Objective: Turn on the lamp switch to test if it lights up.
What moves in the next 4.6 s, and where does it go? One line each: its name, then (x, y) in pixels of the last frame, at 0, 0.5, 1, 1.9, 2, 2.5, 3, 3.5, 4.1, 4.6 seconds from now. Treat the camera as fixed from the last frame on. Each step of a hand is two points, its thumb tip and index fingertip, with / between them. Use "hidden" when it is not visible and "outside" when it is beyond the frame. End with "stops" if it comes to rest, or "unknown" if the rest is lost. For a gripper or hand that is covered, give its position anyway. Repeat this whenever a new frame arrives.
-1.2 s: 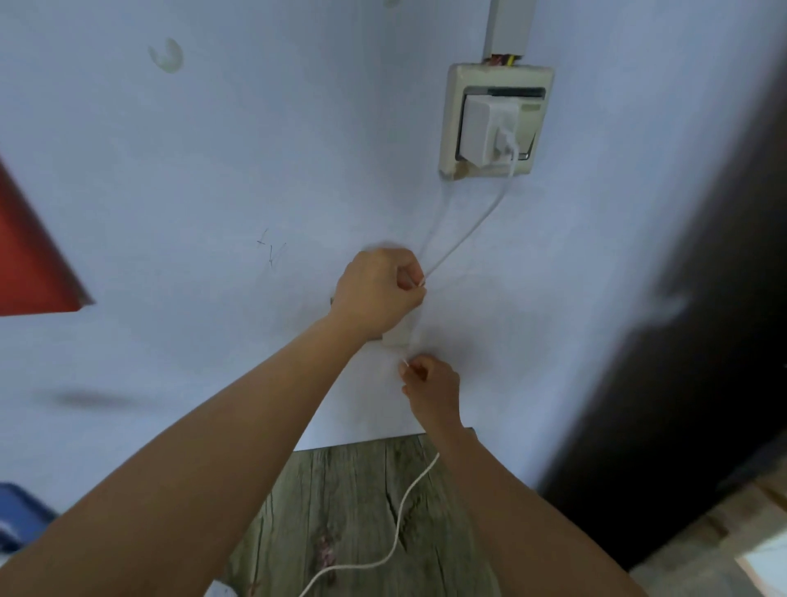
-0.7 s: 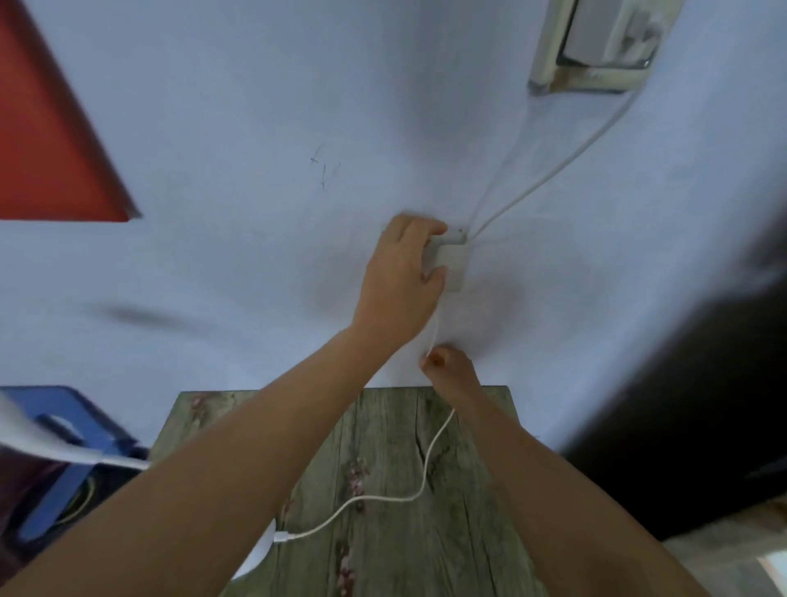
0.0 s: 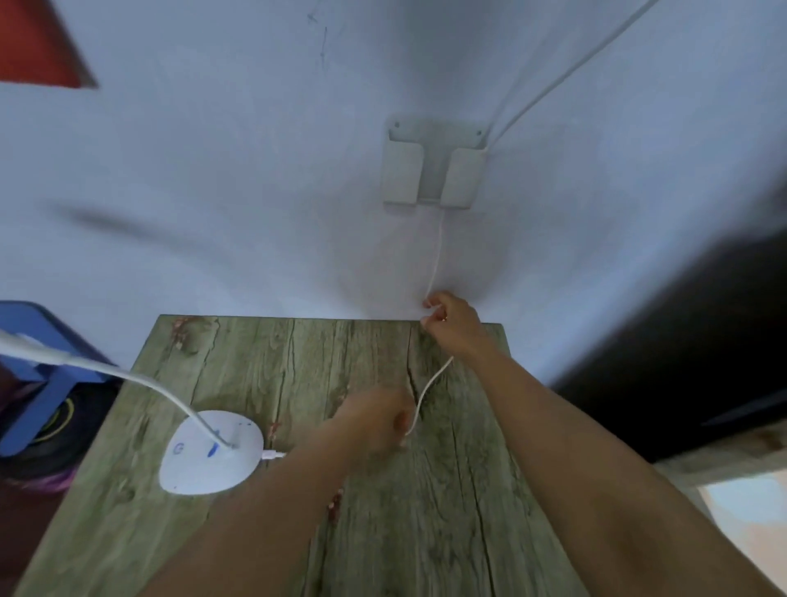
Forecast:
white charging cable: (434, 277) (428, 280) (427, 280) (379, 374) stops
left hand: (399, 430)/(400, 428) (374, 382)/(378, 381) (375, 385)/(376, 381) (187, 488)/(193, 505) (168, 484)/(174, 459) (201, 472)/(177, 433) (204, 471)/(178, 439) (207, 475)/(179, 441) stops
right hand: (424, 319)/(422, 306) (439, 318)/(442, 286) (427, 343)/(425, 344) (260, 450)/(256, 410) (239, 474)/(245, 419) (231, 488)/(235, 429) (233, 490)/(234, 434) (235, 493)/(234, 431) stops

